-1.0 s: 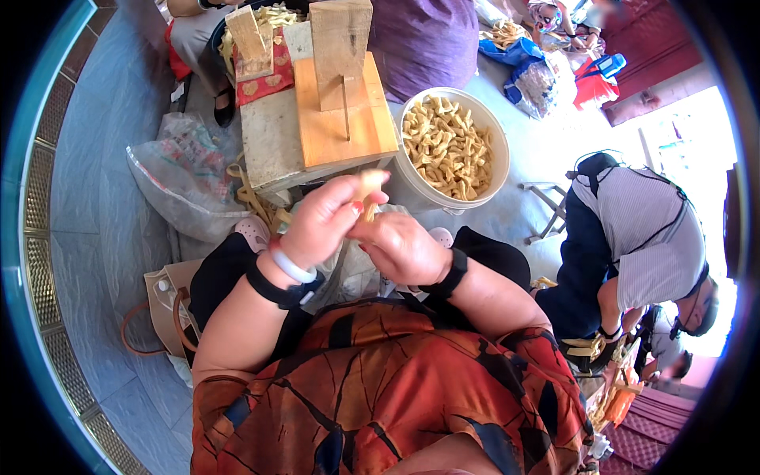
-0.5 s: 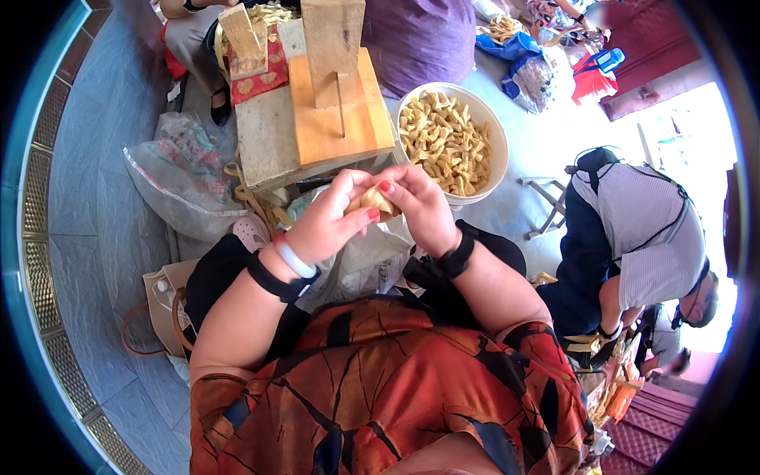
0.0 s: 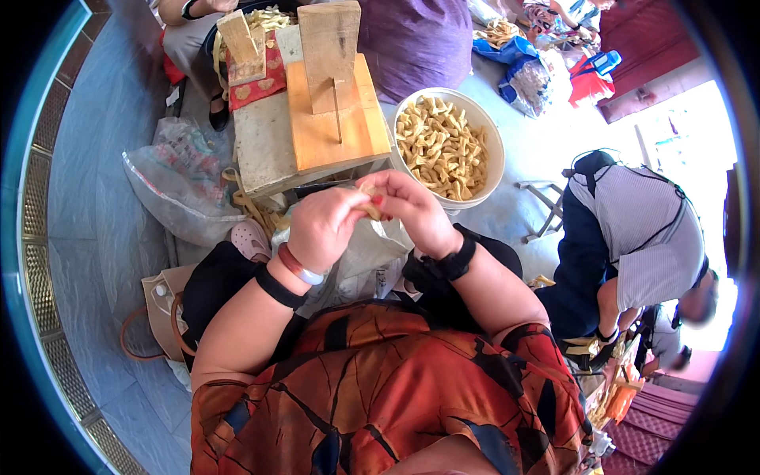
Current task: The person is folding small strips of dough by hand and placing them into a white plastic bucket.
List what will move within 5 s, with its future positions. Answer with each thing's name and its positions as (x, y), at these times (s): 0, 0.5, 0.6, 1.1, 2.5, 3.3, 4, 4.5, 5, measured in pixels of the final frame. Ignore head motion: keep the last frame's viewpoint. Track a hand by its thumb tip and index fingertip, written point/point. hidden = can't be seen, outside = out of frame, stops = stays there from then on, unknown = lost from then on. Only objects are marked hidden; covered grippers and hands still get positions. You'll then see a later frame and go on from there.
folded pale yellow dough strip: hidden hidden hidden hidden (410, 178) (386, 214) (391, 213) (373, 200) (370, 191)
left hand: (361, 212)/(366, 193) (356, 198)/(357, 189) (357, 199)/(358, 192) (346, 181)/(346, 182) (381, 192)/(389, 207) (387, 224)/(393, 229) (379, 227)/(388, 209) (370, 209)/(374, 199) (359, 198)/(367, 196)
right hand: (376, 201)/(366, 188) (369, 209)/(370, 198) (367, 208)/(369, 205) (373, 218)/(374, 203) (435, 169)/(430, 161) (391, 202)/(384, 199) (393, 194)/(384, 192) (386, 200)/(386, 195) (372, 206)/(378, 206)

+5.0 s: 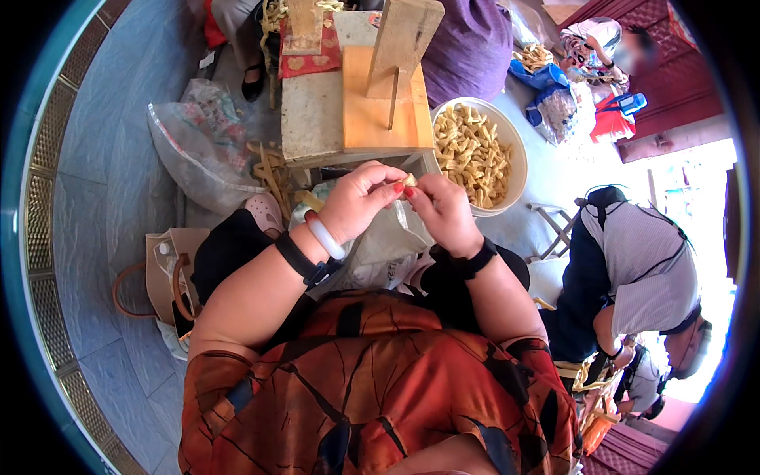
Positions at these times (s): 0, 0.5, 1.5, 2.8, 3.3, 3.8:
folded pale yellow dough strip: (410, 180) (398, 205) (386, 137) hidden hidden hidden
folded pale yellow dough strip: hidden hidden hidden (403, 204) (398, 187) (405, 182)
left hand: (400, 185)/(405, 185) (388, 162)/(386, 160) (378, 124)/(368, 132) (400, 214)/(405, 198) (396, 194)/(399, 184) (394, 184)/(401, 175)
right hand: (409, 195)/(413, 197) (406, 209)/(410, 201) (466, 140)/(467, 128) (413, 189)/(409, 190) (413, 190)/(416, 182) (412, 189)/(408, 198)

